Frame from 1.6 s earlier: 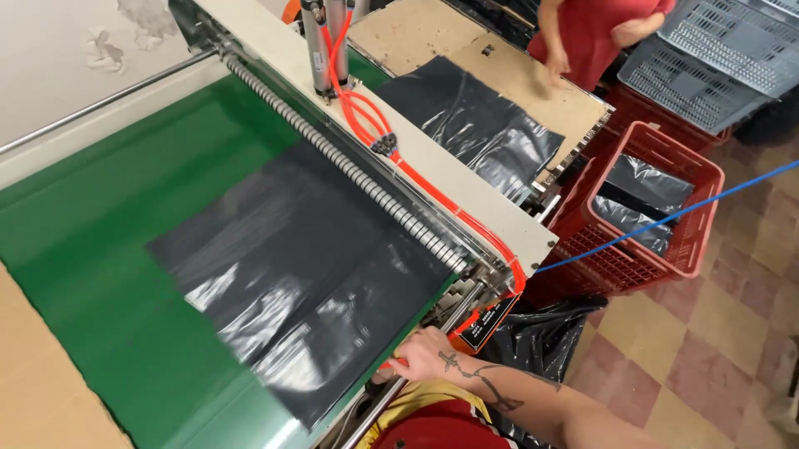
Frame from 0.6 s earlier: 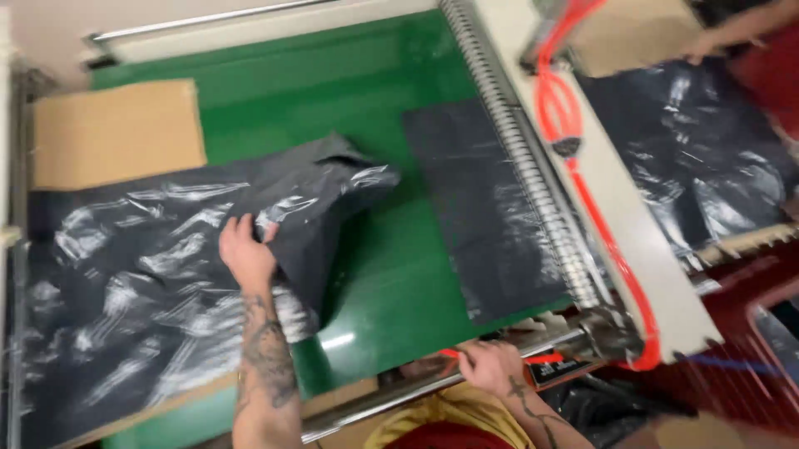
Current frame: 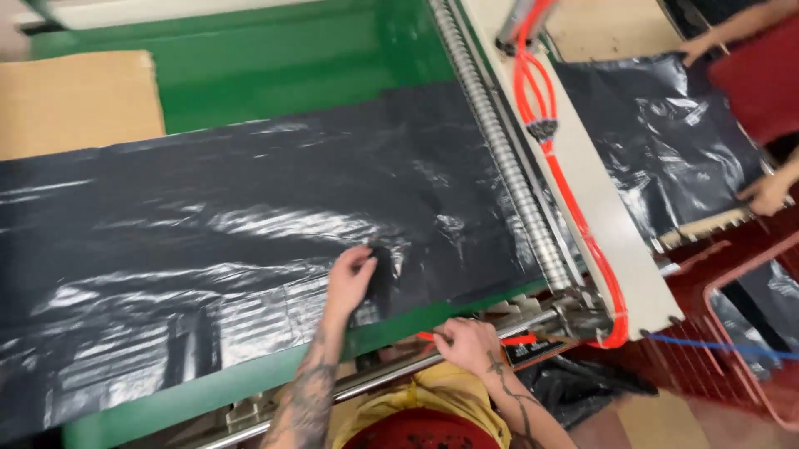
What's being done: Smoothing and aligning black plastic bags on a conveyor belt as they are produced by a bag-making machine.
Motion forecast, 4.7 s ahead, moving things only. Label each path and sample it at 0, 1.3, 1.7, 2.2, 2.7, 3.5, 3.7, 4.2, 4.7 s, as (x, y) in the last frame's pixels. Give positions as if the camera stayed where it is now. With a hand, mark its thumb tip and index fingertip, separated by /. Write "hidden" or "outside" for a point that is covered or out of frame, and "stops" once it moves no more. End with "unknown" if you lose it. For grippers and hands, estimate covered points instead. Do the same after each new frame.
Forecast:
black plastic bag: (237, 256) (254, 253) (254, 253) (254, 253) hidden hidden hidden hidden hidden
black plastic bag: hidden hidden (92, 285) (230, 242) (270, 242) (270, 242) (270, 242) hidden hidden
black plastic bag: hidden hidden hidden hidden hidden (145, 270) (231, 253) (256, 239) (284, 234)
left hand: (370, 261)/(369, 254) (157, 416)/(171, 436) (89, 367)/(85, 364) (435, 246)/(421, 227) (261, 318)/(258, 323) (125, 299)/(106, 293) (316, 210)/(293, 197) (370, 251)/(370, 244) (159, 427)/(158, 437)
right hand: (437, 334)/(450, 341) (391, 311)/(394, 301) (387, 325)/(387, 314) (392, 324)/(404, 332) (413, 301)/(417, 291) (400, 317)/(404, 305) (408, 309)/(421, 319) (399, 312)/(407, 304) (396, 320)/(403, 308)

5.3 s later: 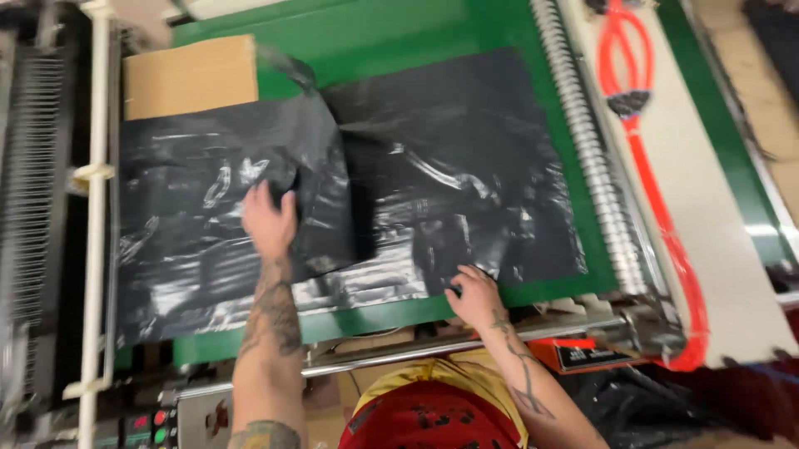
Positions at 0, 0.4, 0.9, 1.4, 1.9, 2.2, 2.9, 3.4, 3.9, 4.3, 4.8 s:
black plastic bag: (231, 200) (310, 203) (327, 203) (354, 191) (354, 191) hidden hidden hidden hidden hidden hidden
black plastic bag: hidden hidden hidden (154, 222) (277, 198) (316, 208) (338, 205) (338, 205) hidden hidden hidden
black plastic bag: hidden hidden hidden hidden hidden hidden hidden (207, 216) (295, 201) (312, 211) (312, 211)
left hand: (288, 196)/(266, 184) (501, 185)/(493, 178) (252, 328)/(250, 333) (208, 342)/(211, 350) (421, 159)/(411, 147) (464, 208)/(456, 188) (207, 360)/(216, 374) (245, 207)/(238, 201) (489, 219)/(487, 196) (253, 339)/(246, 335) (210, 364)/(208, 356)
right hand: (447, 292)/(453, 285) (450, 282)/(455, 277) (459, 275)/(475, 255) (447, 286)/(456, 271) (452, 283)/(457, 275) (457, 280)/(472, 262) (454, 284)/(461, 271) (456, 286)/(459, 274) (464, 285)/(467, 273) (468, 280)/(480, 271) (451, 292)/(464, 276)

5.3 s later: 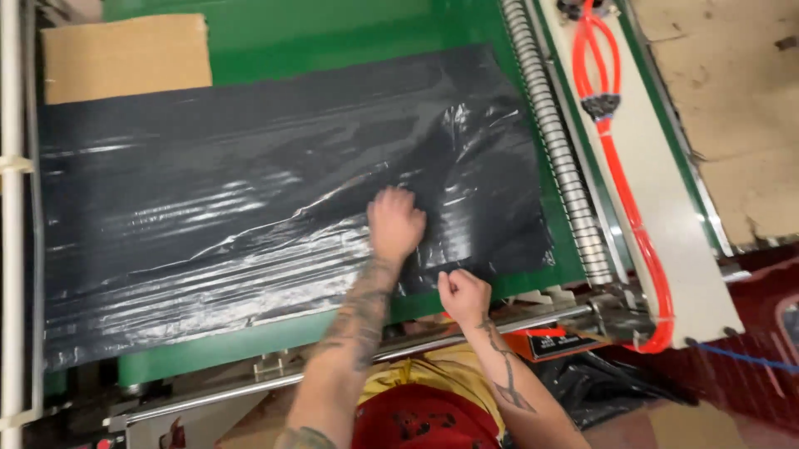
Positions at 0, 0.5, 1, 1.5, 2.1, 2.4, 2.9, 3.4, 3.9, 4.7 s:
black plastic bag: (287, 200) (303, 204) (303, 204) (303, 204) hidden hidden hidden hidden hidden hidden
black plastic bag: hidden hidden hidden (232, 222) (282, 212) (287, 220) (287, 220) (287, 220) hidden hidden
black plastic bag: hidden hidden hidden hidden hidden hidden (61, 280) (216, 229) (247, 218) (368, 191)
left hand: (415, 215)/(408, 202) (284, 291)/(284, 282) (172, 375)/(183, 394) (250, 244)/(218, 234) (320, 276)/(319, 270) (198, 368)/(199, 384) (185, 389)/(188, 409) (183, 388)/(190, 407) (184, 389)/(189, 407) (152, 308)/(154, 312)
right hand: (442, 275)/(454, 294) (421, 281)/(431, 266) (422, 286)/(435, 266) (431, 283)/(435, 275) (429, 285)/(442, 284) (424, 284)/(442, 279) (256, 354)/(250, 329) (351, 185)/(356, 217) (482, 230)/(496, 209) (445, 308)/(457, 291)

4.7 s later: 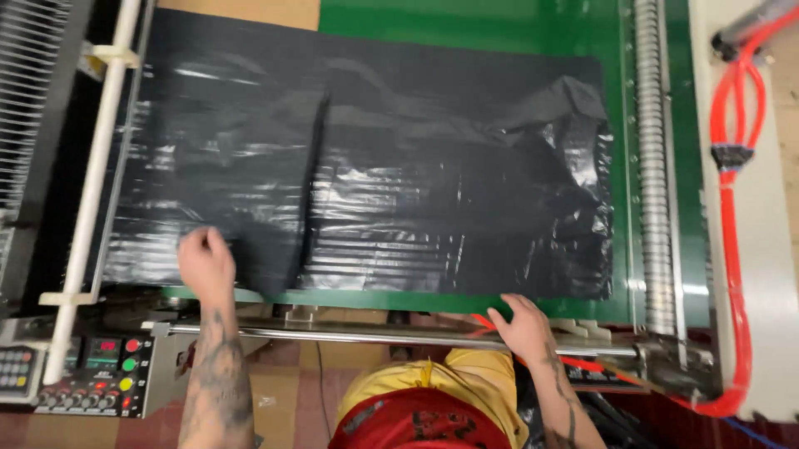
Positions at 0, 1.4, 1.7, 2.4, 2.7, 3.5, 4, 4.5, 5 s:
black plastic bag: (218, 156) (528, 244) (528, 244) (528, 244) (528, 244) (528, 244) (528, 244) (528, 244) hidden
black plastic bag: hidden hidden hidden hidden hidden hidden (249, 174) (404, 198) (401, 194)
left hand: (215, 229)/(215, 233) (284, 307)/(284, 319) (264, 293)/(276, 316) (268, 287)/(277, 310) (266, 289)/(275, 314) (258, 293)/(270, 315) (240, 240)/(240, 243) (573, 253)/(554, 237) (303, 298)/(297, 306)
right hand: (489, 311)/(503, 298) (481, 305)/(488, 284) (484, 302)/(488, 284) (484, 296)/(484, 301) (484, 298)/(486, 304) (483, 305)/(484, 308) (482, 308)/(483, 309) (487, 319)/(490, 323) (484, 301)/(487, 286)

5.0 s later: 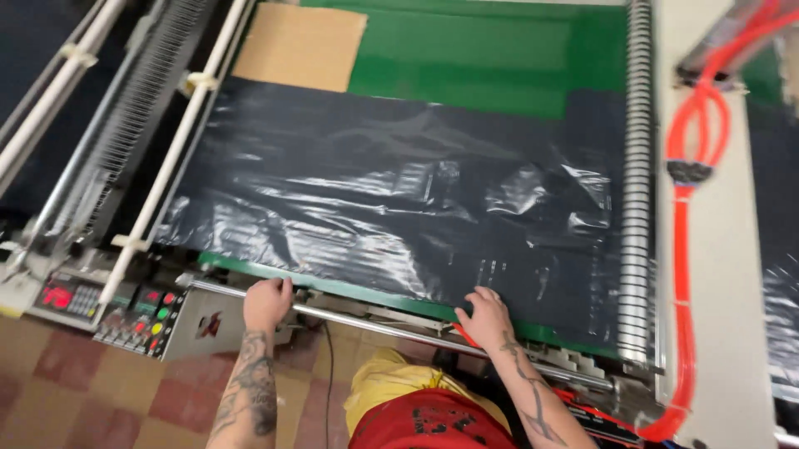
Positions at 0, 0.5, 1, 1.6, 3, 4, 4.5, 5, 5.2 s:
black plastic bag: hidden hidden hidden (282, 178) (402, 202) hidden hidden hidden hidden
black plastic bag: hidden hidden hidden hidden (197, 155) (392, 194) (395, 206) stops
black plastic bag: hidden hidden hidden hidden hidden hidden hidden (289, 179) (371, 183)
left hand: (295, 279)/(291, 288) (298, 277)/(294, 296) (297, 276)/(294, 294) (284, 222)/(272, 222) (266, 280)/(268, 288) (393, 266)/(384, 273) (266, 283)/(261, 299) (259, 221)/(252, 225) (396, 193)/(379, 187)
right hand: (458, 311)/(466, 299) (456, 313)/(465, 300) (456, 311)/(464, 300) (456, 313)/(463, 302) (454, 309)/(472, 292) (457, 309)/(470, 300) (455, 313)/(472, 304) (453, 316)/(464, 309) (447, 317)/(466, 330)

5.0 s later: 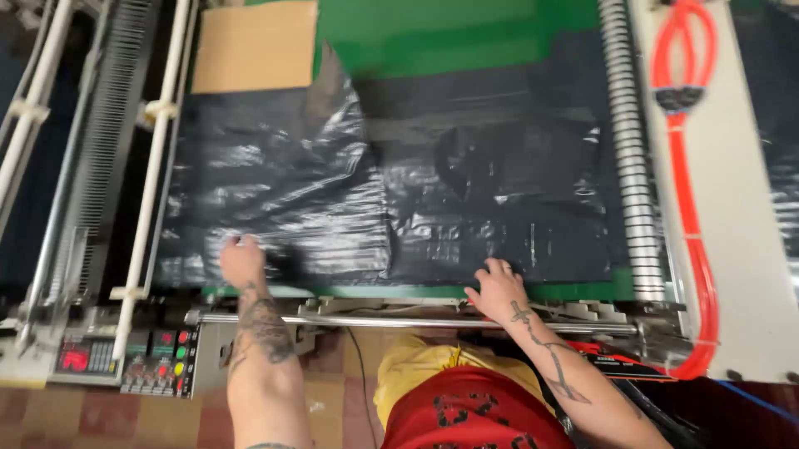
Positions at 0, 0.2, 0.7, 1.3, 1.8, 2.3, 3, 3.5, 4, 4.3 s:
black plastic bag: (275, 187) (358, 174) (376, 174) (376, 174) (376, 174) hidden hidden hidden hidden hidden
black plastic bag: hidden hidden hidden hidden (287, 185) (381, 189) (390, 188) (390, 188) hidden hidden
black plastic bag: hidden hidden hidden hidden hidden hidden hidden (313, 186) (381, 186) (401, 188)
left hand: (254, 238)/(248, 243) (385, 180)/(367, 177) (345, 271)/(333, 290) (263, 301)/(256, 315) (320, 203)/(304, 200) (463, 225)/(460, 223) (277, 300)/(273, 316) (322, 201)/(311, 204) (438, 221)/(434, 232) (287, 294)/(285, 312)
right hand: (468, 291)/(478, 281) (462, 294)/(484, 303) (465, 284)/(474, 271) (468, 290)/(479, 277) (467, 286)/(482, 291) (463, 293)/(470, 290) (466, 291)/(475, 276) (471, 283)/(485, 292) (467, 288)/(477, 281) (469, 289)/(478, 276)

